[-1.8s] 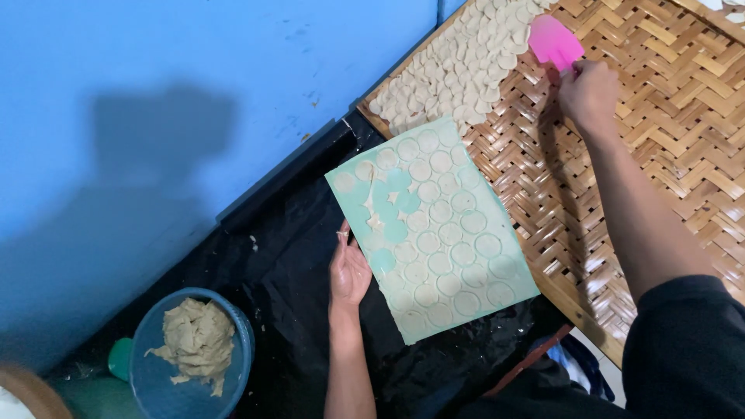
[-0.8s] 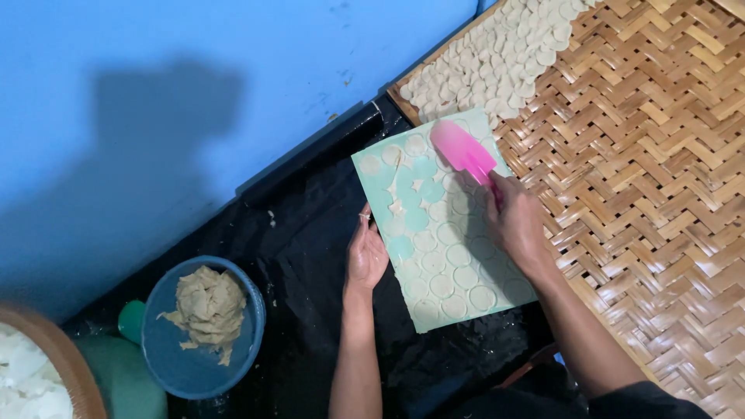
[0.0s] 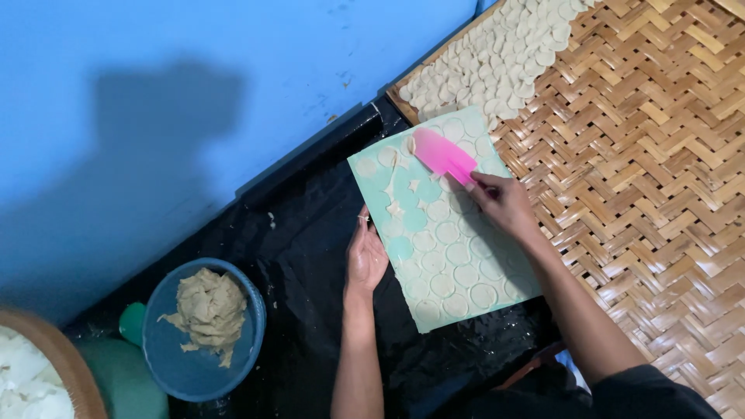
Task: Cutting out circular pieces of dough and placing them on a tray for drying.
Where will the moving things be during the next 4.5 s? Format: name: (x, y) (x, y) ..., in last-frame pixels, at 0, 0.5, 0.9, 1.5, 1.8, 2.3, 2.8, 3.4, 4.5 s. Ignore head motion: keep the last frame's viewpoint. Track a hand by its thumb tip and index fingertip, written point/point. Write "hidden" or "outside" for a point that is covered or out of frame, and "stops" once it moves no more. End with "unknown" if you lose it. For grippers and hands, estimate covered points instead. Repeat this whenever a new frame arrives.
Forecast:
pink spatula: (447, 158) (488, 143) (610, 50) (613, 30) (559, 55) (414, 170) (401, 171) (562, 93) (597, 32)
round dough piece: (412, 144) (453, 122) (582, 24) (581, 12) hidden hidden hidden hidden hidden
round dough piece: (367, 166) (367, 166) (367, 166) (367, 166) (367, 166) (367, 166) (367, 165) (537, 69) hidden
right hand: (469, 187)/(472, 176) (510, 178)/(504, 173) (612, 83)/(619, 81) (630, 66)/(631, 54) (569, 98)/(573, 97) (443, 202)/(440, 184) (431, 196)/(429, 183) (572, 131)/(575, 124) (612, 75)/(618, 64)

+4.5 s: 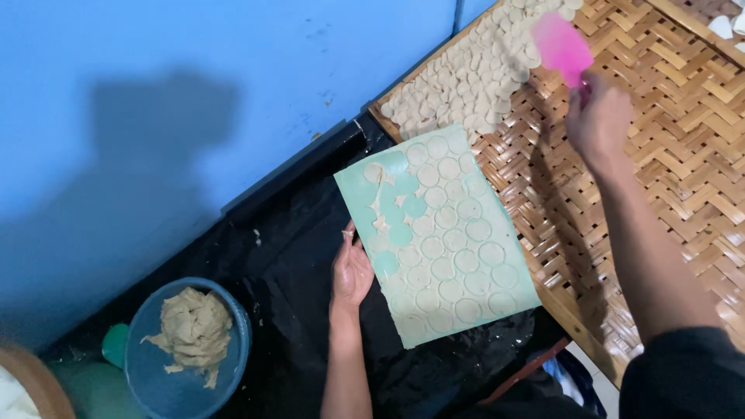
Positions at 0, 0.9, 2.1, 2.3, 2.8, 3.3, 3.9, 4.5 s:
pink spatula: (565, 51) (413, 192) (412, 185) (412, 180) (469, 149) (609, 43) (611, 22) (476, 181)
round dough piece: (374, 173) (374, 173) (374, 173) (376, 173) (435, 130) (586, 19) (581, 12) hidden
right hand: (580, 90)/(586, 81) (449, 223)/(443, 203) (439, 212)/(438, 200) (440, 204)/(439, 193) (489, 187)/(487, 179) (611, 75)/(616, 70) (611, 68)/(626, 46) (503, 214)/(509, 201)

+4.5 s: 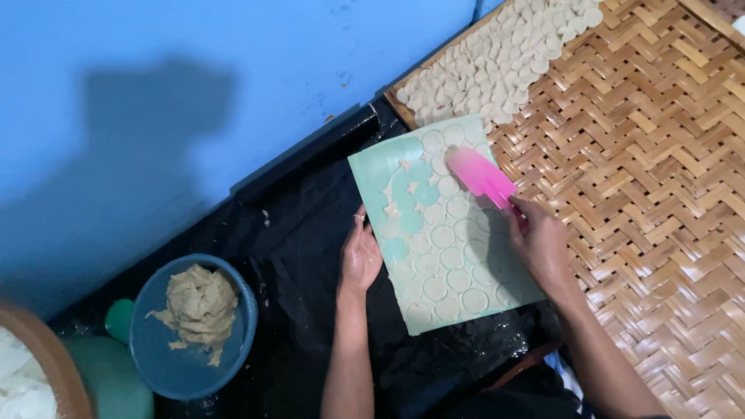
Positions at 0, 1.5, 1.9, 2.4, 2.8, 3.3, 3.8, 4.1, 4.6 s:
pink spatula: (483, 178) (516, 160) (629, 70) (633, 15) (649, 3) (591, 137) (510, 189) (503, 193) (496, 190)
mint green plastic sheet: (445, 226) (435, 231) (438, 232) (439, 230) (440, 232) (453, 224) (456, 236) stops
round dough piece: (448, 186) (482, 137) (602, 42) outside outside hidden hidden hidden hidden
left hand: (354, 216)/(373, 197) (346, 216)/(365, 195) (350, 216)/(369, 198) (348, 215)/(365, 196) (355, 214)/(367, 198) (371, 204)/(386, 204) (378, 193)/(389, 196) (377, 198)/(384, 208) (381, 200)/(383, 206)
right hand: (508, 212)/(514, 199) (539, 194)/(541, 184) (627, 106)/(643, 96) (633, 45)/(638, 41) (654, 41)/(666, 28) (598, 179)/(611, 164) (530, 234)/(535, 216) (523, 236)/(526, 215) (517, 225)/(519, 222)

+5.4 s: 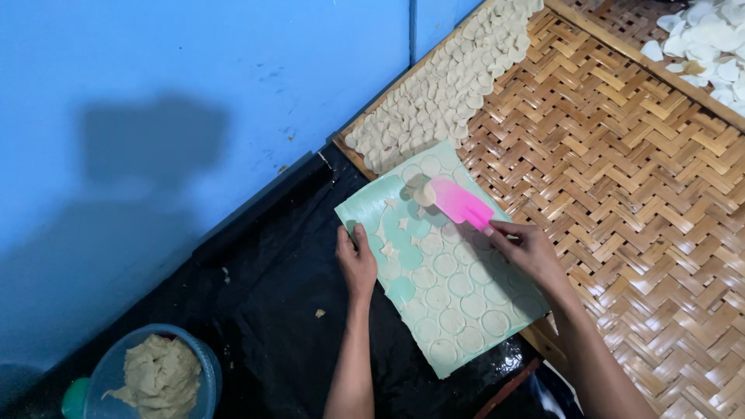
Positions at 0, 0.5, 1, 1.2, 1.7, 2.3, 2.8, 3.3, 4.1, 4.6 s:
pink spatula: (461, 205) (551, 101) (560, 45) (566, 37) (509, 136) (460, 189) (456, 186) (450, 191) (559, 77) (565, 32)
round dough piece: (426, 194) (525, 79) (535, 28) (538, 26) (536, 36) (536, 36) (536, 36) (536, 36) hidden hidden
round dough piece: (412, 175) (412, 175) (412, 175) (412, 175) (412, 175) (412, 175) (412, 175) (422, 180) (542, 47) (544, 8)
right hand: (490, 234)/(489, 225) (561, 136)/(563, 134) (566, 70)/(573, 65) (575, 65)/(582, 64) (531, 172)/(532, 160) (484, 221)/(484, 209) (481, 216)/(481, 204) (477, 216)/(476, 205) (564, 108)/(570, 103) (568, 56)/(574, 54)

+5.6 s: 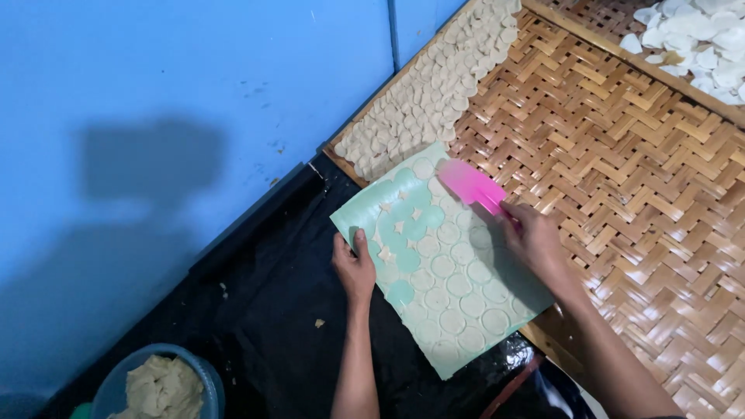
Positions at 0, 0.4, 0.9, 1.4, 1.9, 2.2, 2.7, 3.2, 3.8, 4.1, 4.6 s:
pink spatula: (473, 186) (463, 186) (455, 186) (461, 171) (547, 46) (540, 11) (555, 9) (505, 154) (485, 205) (486, 203) (479, 195)
round dough piece: (424, 169) (424, 169) (424, 169) (428, 154) (525, 25) outside (517, 5) hidden hidden hidden hidden
right hand: (502, 219)/(503, 207) (485, 218)/(486, 205) (478, 215)/(478, 203) (488, 204)/(488, 195) (554, 77)/(554, 76) (549, 38)/(553, 39) (562, 46)/(573, 42) (532, 186)/(534, 177) (509, 235)/(511, 222) (512, 232)/(513, 225) (502, 219)/(501, 212)

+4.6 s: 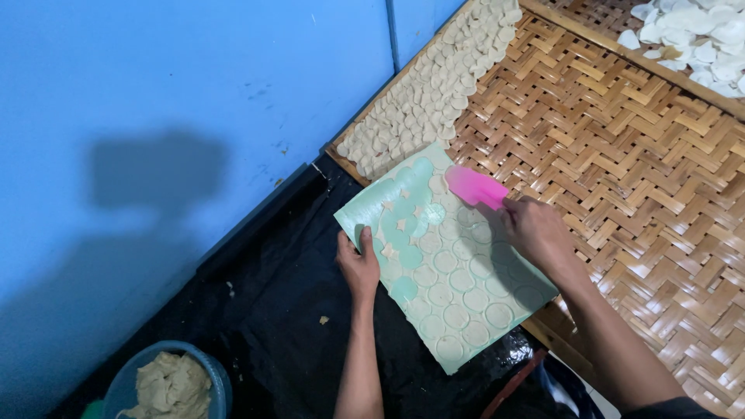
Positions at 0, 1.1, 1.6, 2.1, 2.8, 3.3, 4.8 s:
pink spatula: (478, 189) (467, 177) (544, 60) (550, 16) (537, 47) (508, 204) (500, 189)
round dough piece: (440, 184) (435, 163) (523, 38) outside (523, 6) (523, 6) hidden
round dough piece: (450, 199) (450, 199) (450, 199) (450, 199) (450, 199) (450, 199) (470, 169)
right hand: (502, 212)/(501, 205) (494, 206)/(490, 199) (551, 93)/(559, 86) (555, 42)/(560, 34) (553, 86)/(555, 71) (528, 238)/(532, 225) (522, 223)/(519, 214)

